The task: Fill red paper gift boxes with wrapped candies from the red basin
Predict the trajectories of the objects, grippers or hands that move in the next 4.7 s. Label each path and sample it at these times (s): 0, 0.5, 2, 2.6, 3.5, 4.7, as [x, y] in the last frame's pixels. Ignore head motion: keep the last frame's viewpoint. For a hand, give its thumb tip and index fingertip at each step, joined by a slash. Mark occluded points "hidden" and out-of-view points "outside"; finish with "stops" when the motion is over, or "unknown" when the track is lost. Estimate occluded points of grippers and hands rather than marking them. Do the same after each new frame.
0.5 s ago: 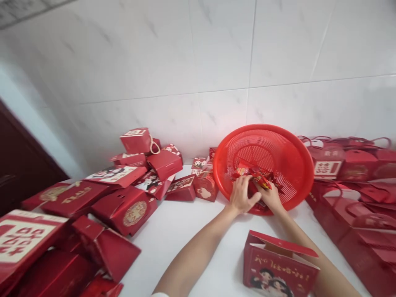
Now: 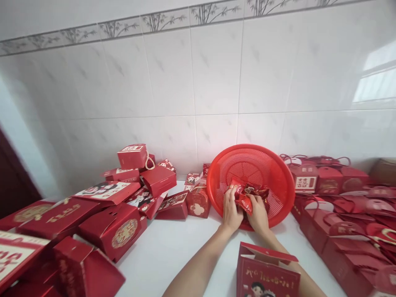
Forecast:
left hand: [239, 204]/[236, 186] [250, 211]/[244, 192] [239, 199]/[237, 191] [241, 202]/[236, 191] [240, 194]/[238, 192] [255, 210]/[253, 208]
right hand: [248, 204]/[245, 194] [250, 204]/[247, 196] [251, 193]/[250, 190] [246, 192]/[247, 195] [252, 190]/[251, 193] [268, 190]/[265, 189]

